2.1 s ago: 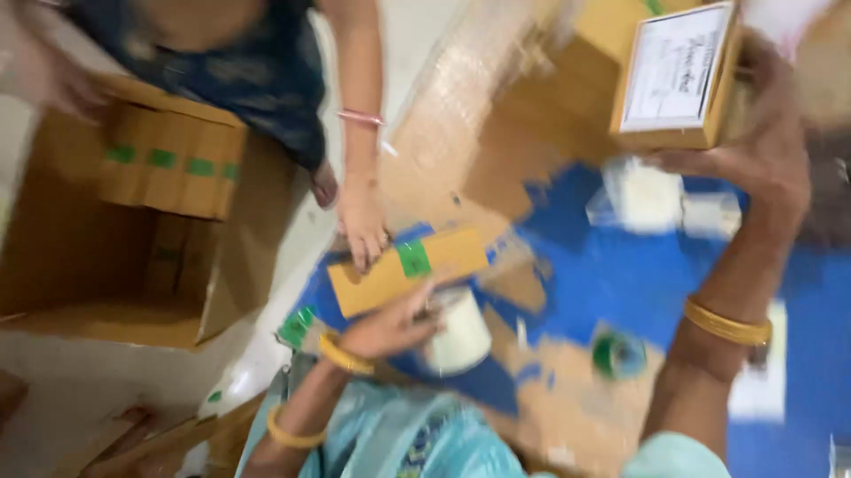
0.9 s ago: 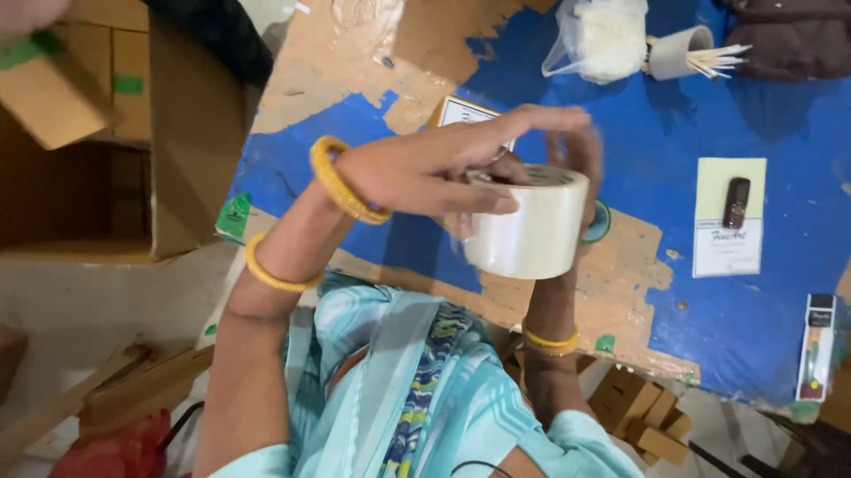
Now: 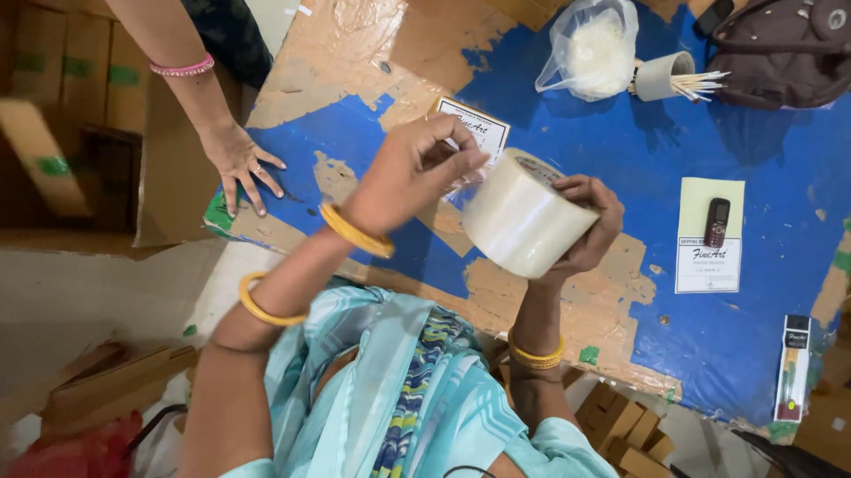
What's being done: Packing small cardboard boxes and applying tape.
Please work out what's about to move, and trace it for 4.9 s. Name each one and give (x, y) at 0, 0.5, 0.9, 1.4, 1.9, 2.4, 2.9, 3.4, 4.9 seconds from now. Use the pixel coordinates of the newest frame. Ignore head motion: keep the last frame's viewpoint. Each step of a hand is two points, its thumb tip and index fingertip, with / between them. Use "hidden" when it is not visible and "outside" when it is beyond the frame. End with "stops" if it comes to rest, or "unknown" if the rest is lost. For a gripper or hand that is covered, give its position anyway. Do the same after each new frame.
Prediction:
clear packing tape roll: (529, 215) (547, 180) (510, 170) (513, 161) (527, 178) (525, 162) (530, 127) (574, 27) (417, 243)
small labelled cardboard box: (471, 138) (470, 124) (456, 137) (477, 151) (477, 151) (477, 151) (477, 151) (470, 142) outside
small metal cutting blade: hidden (466, 211) (466, 211) (466, 211) (469, 226) (527, 190) (487, 220) hidden hidden
left hand: (481, 165)/(477, 157) (440, 104)/(431, 108) (408, 120)/(406, 124) (527, 178)/(517, 145) (511, 181)/(534, 160) (546, 146)/(541, 164) (550, 113)/(546, 127) (552, 108)/(585, 90) (356, 283)/(377, 237)
right hand: (542, 215)/(597, 185) (554, 207)/(553, 154) (516, 192)/(517, 147) (503, 185)/(534, 155) (467, 230)/(472, 219) (532, 190)/(541, 176) (490, 222)/(491, 212) (433, 183)/(488, 130) unknown

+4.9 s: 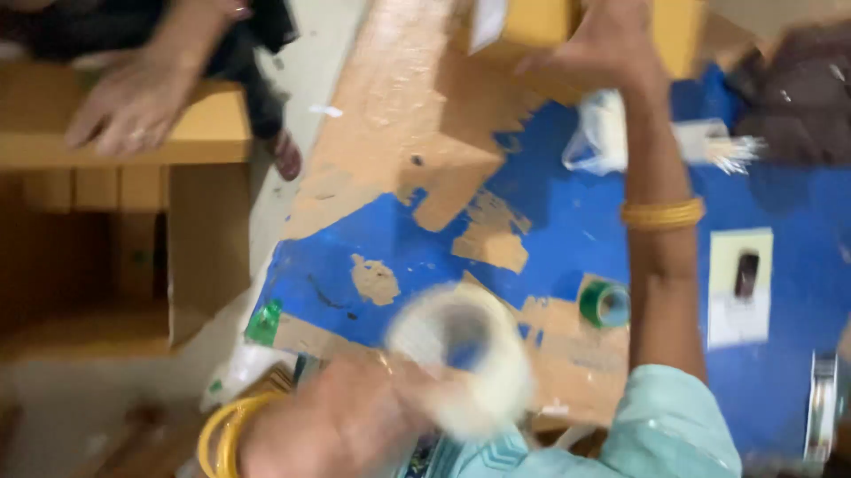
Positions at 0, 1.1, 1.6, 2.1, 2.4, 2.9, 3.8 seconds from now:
clear packing tape roll: (459, 358) (544, 348) (606, 343) (588, 283) (558, 269) (532, 261) (549, 254)
small labelled cardboard box: hidden (545, 264) (545, 264) (519, 243) (514, 239) (469, 247) (469, 247)
small metal cutting blade: hidden hidden hidden (487, 299) (487, 299) (487, 299) (547, 272)
left hand: (404, 402)/(421, 355) (533, 349)/(574, 286) (555, 305)/(558, 294) (495, 218)/(476, 228) (487, 203)/(473, 213) (563, 251)/(542, 252) (557, 246)/(574, 247)

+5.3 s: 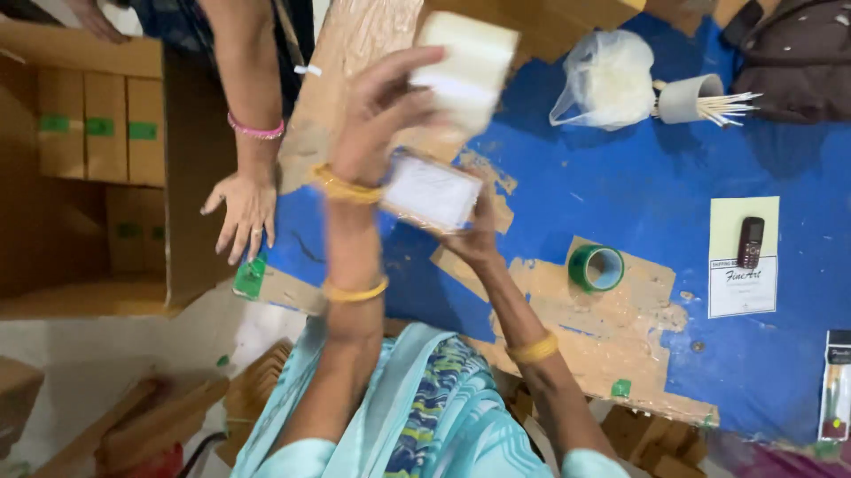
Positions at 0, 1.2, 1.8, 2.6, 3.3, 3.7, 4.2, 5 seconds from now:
clear packing tape roll: (463, 72) (369, 168) (545, 294) (549, 238) (499, 210) (506, 200) (505, 212) (509, 138)
small labelled cardboard box: (432, 193) (187, 14) hidden hidden hidden hidden hidden hidden
small labelled cardboard box: hidden (446, 205) (484, 237) (471, 206) (441, 216) (441, 216) (441, 216) (439, 226)
small metal cutting blade: hidden hidden hidden (462, 254) (462, 254) (464, 252) (508, 238) hidden
left hand: (421, 95)/(430, 48) (302, 202)/(314, 167) (484, 289)/(527, 205) (443, 170)/(432, 174) (510, 231)/(487, 187) (506, 219)/(504, 186) (502, 205)/(537, 195) (487, 115)/(491, 119)
right hand: (420, 216)/(442, 176) (462, 238)/(479, 166) (574, 282)/(593, 260) (544, 243)/(561, 215) (501, 231)/(548, 195) (465, 267)/(475, 257) (509, 244)/(516, 226) (457, 253)/(481, 200)

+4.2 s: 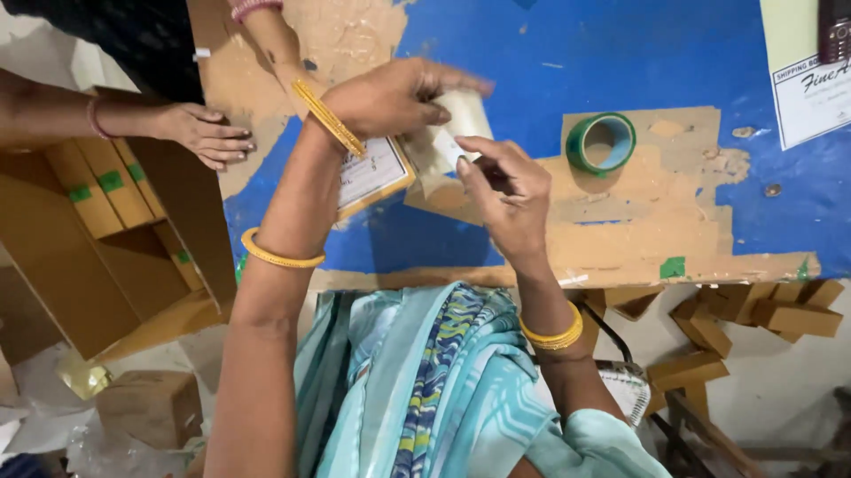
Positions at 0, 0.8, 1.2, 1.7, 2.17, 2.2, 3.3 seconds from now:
clear packing tape roll: (455, 126) (413, 32) outside (154, 69) (263, 127) (295, 128) (413, 240)
small labelled cardboard box: (372, 174) (355, 179) (312, 179) (302, 178) (197, 82) stops
small labelled cardboard box: hidden hidden hidden outside outside outside (453, 168)
left hand: (446, 120)/(489, 90) (370, 13)/(381, 16) outside (135, 131)/(135, 87) (239, 167)/(242, 140) (267, 157)/(271, 131) (403, 228)/(380, 155)
right hand: (463, 166)/(465, 141) (400, 199)/(416, 124) (358, 258)/(340, 124) (369, 175)/(354, 127) outside outside (435, 205)/(451, 144)

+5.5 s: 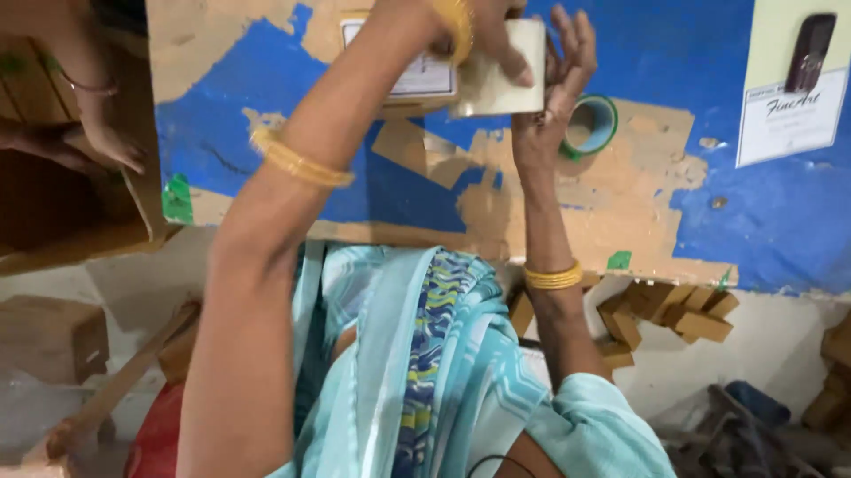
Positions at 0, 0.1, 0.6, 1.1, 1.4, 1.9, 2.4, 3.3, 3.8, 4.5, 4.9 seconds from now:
clear packing tape roll: (500, 68) (516, 58) (517, 55) (518, 37) outside outside outside (227, 7) (253, 37) (484, 163) (512, 83)
small labelled cardboard box: (412, 69) (412, 69) (412, 69) (412, 69) (412, 69) (425, 42) (355, 71) outside outside hidden hidden
small labelled cardboard box: hidden hidden hidden hidden hidden hidden hidden outside (421, 22) (368, 49) (378, 56)
small metal cutting blade: hidden hidden (482, 171) (493, 89) (475, 123) hidden hidden hidden hidden hidden hidden
left hand: (524, 80)/(501, 44) (529, 71)/(514, 33) (511, 70)/(547, 20) (520, 17)/(539, 27) outside outside outside (181, 45)/(196, 16) (165, 85)/outside (414, 107)/(408, 100) (314, 5)/(308, 15)
right hand: (508, 78)/(553, 28) (520, 134)/(525, 88) (479, 181)/(477, 166) (500, 94)/(498, 82) (482, 129)/(500, 113) (396, 138)/(452, 17) (387, 123)/(390, 54) outside (418, 115)/outside (515, 171)/(582, 129) (520, 97)/(529, 39)

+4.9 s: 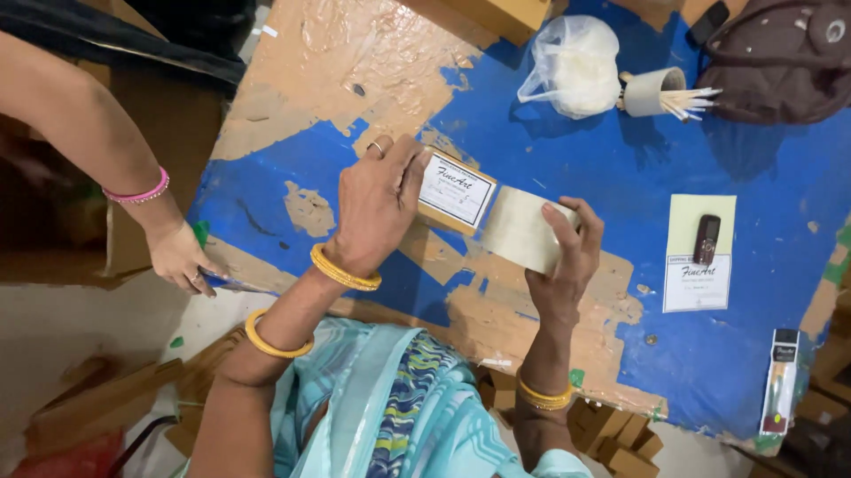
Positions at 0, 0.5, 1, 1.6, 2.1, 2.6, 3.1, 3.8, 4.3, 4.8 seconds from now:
clear packing tape roll: (527, 230) (514, 215) (498, 208) (516, 184) (498, 175) (532, 56) (318, 75) (266, 183) (321, 169) (383, 249)
small labelled cardboard box: (452, 191) (447, 186) (447, 186) (447, 186) (447, 186) (443, 181) (368, 179) (305, 110) stops
small labelled cardboard box: hidden hidden hidden hidden hidden hidden outside outside (433, 50) (446, 186)
small metal cutting blade: hidden hidden (469, 260) (498, 211) (475, 249) hidden hidden hidden hidden hidden
left hand: (426, 153)/(417, 156) (399, 160)/(367, 170) (498, 221)/(506, 196) (510, 190)/(544, 188) (506, 161)/(525, 166) (493, 52)/(515, 28) (269, 115)/(282, 86) (218, 215)/(229, 196) (310, 177)/(313, 126) (379, 249)/(388, 192)
right hand: (526, 239)/(547, 208) (511, 215)/(533, 197) (469, 253)/(487, 236) (500, 215)/(508, 205) (461, 237)/(463, 231) (418, 203)/(480, 134) (400, 186)/(394, 169) outside (434, 144)/(426, 70) (424, 237)/(440, 216)

